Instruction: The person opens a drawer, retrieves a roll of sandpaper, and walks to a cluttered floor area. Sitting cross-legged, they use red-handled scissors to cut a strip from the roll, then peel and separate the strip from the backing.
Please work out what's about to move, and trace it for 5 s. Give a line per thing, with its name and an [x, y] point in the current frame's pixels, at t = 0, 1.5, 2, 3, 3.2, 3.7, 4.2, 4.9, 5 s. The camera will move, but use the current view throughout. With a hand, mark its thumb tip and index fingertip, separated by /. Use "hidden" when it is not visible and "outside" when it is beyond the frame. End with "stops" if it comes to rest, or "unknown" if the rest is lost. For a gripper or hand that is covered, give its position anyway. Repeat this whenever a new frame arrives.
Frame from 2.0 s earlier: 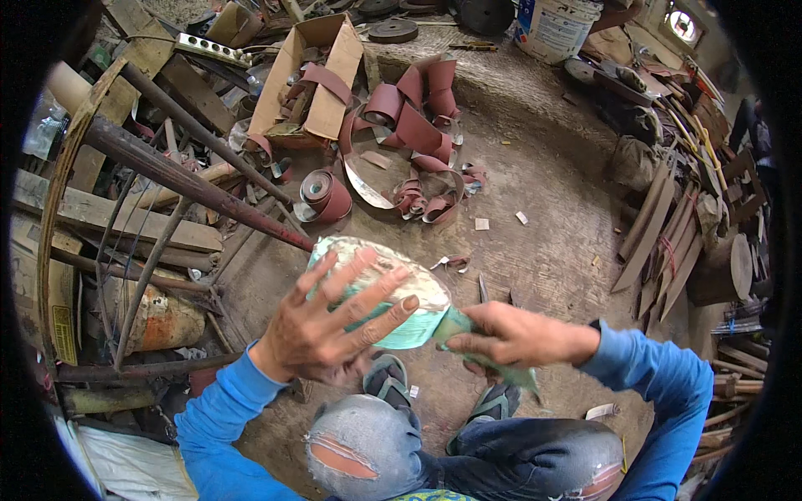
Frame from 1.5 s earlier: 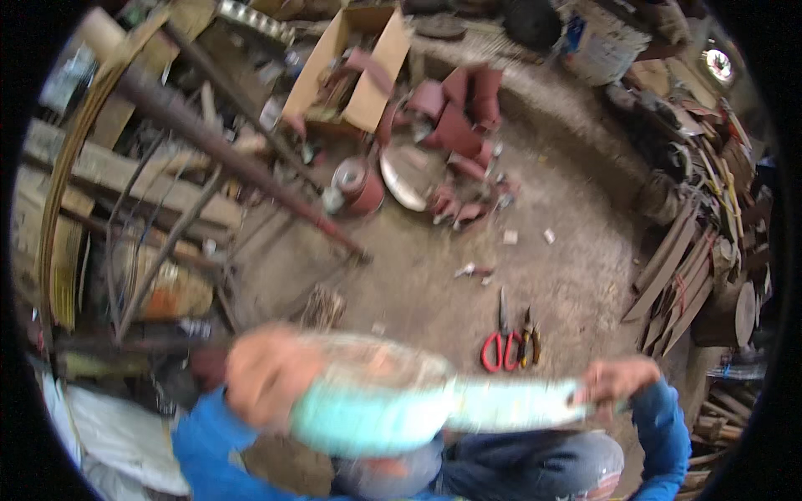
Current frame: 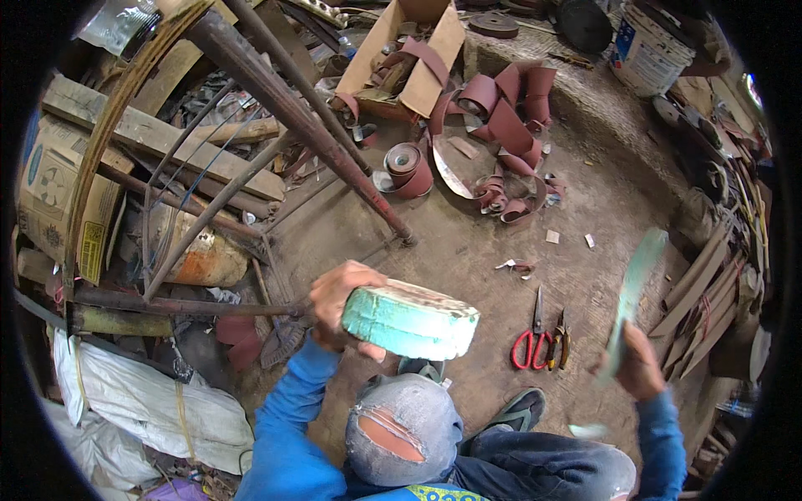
green-rimmed sanding wheel: [410, 321] [527, 303] [621, 296] [584, 254] [577, 289] [504, 332] stops
worn sandpaper strip with green backing: [630, 301] [460, 363] [486, 344] [387, 343] stops
roll of red sandpaper: [409, 170] [409, 170] [409, 170] [409, 170] [403, 161] [506, 183] [516, 303] [454, 261] [471, 264]
left hand: [380, 371]/[370, 282] [501, 247]/[516, 250] [533, 294]/[538, 265] [437, 232]/[433, 196] [422, 178]/[404, 151] [488, 195]/[470, 151] [479, 293]/[488, 278] [417, 249]/[432, 248] [426, 250]/[429, 238]
right hand: [632, 332]/[615, 339] [571, 290]/[548, 273] [648, 290]/[637, 271] [581, 272]/[606, 253] [584, 304]/[606, 284] [542, 300]/[540, 284] [529, 306]/[556, 272] [556, 288]/[550, 271] [557, 287]/[548, 273]

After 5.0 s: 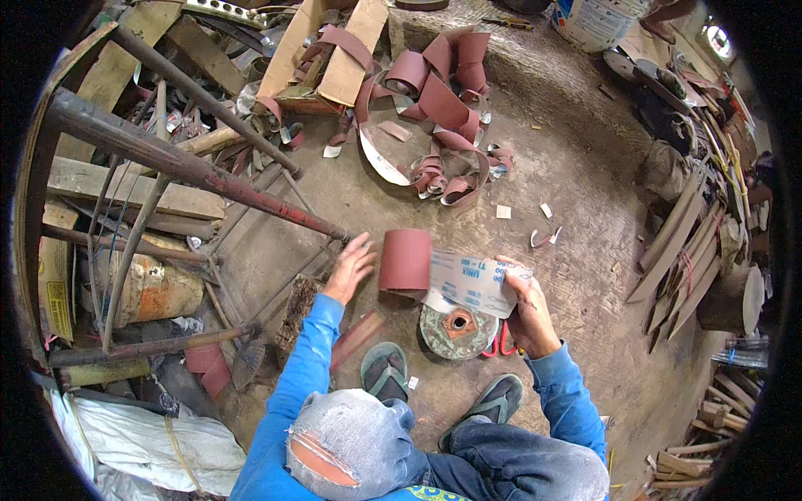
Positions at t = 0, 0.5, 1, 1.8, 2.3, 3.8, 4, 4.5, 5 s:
green-rimmed sanding wheel: [457, 326] [457, 326] [457, 326] [457, 326] [457, 326] [532, 317] [534, 316] [538, 318] [513, 338]
roll of red sandpaper: [406, 261] [413, 255] [419, 242] [382, 268] [401, 277] [449, 235] [450, 237] [462, 248] [476, 272]
left hand: [365, 249]/[370, 233] [388, 285]/[417, 234] [401, 275]/[424, 206] [368, 306]/[382, 240] [473, 200]/[458, 147] [520, 268]/[535, 247] [521, 269]/[536, 255] [497, 303]/[545, 259] [477, 332]/[520, 253]
right hand: [510, 272]/[499, 256] [527, 277]/[518, 271] [534, 276]/[536, 260] [617, 217]/[613, 213] [519, 150]/[500, 129] [512, 331]/[569, 292] [515, 332]/[570, 292] [517, 327]/[569, 294] [553, 302]/[579, 260]

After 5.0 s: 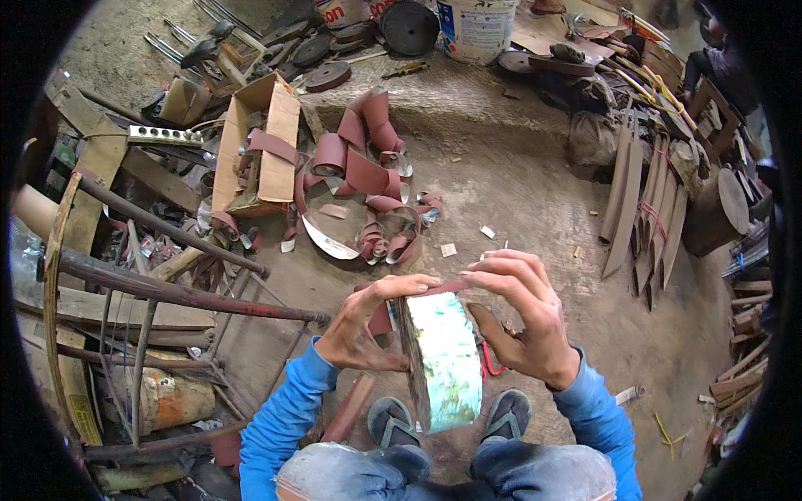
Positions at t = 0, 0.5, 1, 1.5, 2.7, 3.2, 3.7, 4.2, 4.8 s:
green-rimmed sanding wheel: [441, 361] [431, 358] [386, 346] [362, 435] stops
roll of red sandpaper: [377, 318] [370, 315] [424, 282] [378, 304] [396, 315] [386, 304] [366, 329] [351, 337] [424, 366]
left hand: [423, 365]/[425, 289] [413, 366]/[411, 286] [381, 355]/[354, 291] [336, 391]/[341, 348] [428, 250]/[438, 238] [427, 241]/[427, 236] [354, 158]/[350, 156] [376, 329]/[350, 302] [433, 348]/[382, 315]
right hand: [473, 318]/[473, 276] [456, 300]/[450, 280] [461, 273]/[458, 252] [455, 247]/[448, 231] [455, 248]/[454, 237] [448, 248]/[450, 241] [435, 444]/[420, 436] [465, 201]/[466, 197] [376, 119]/[359, 121]

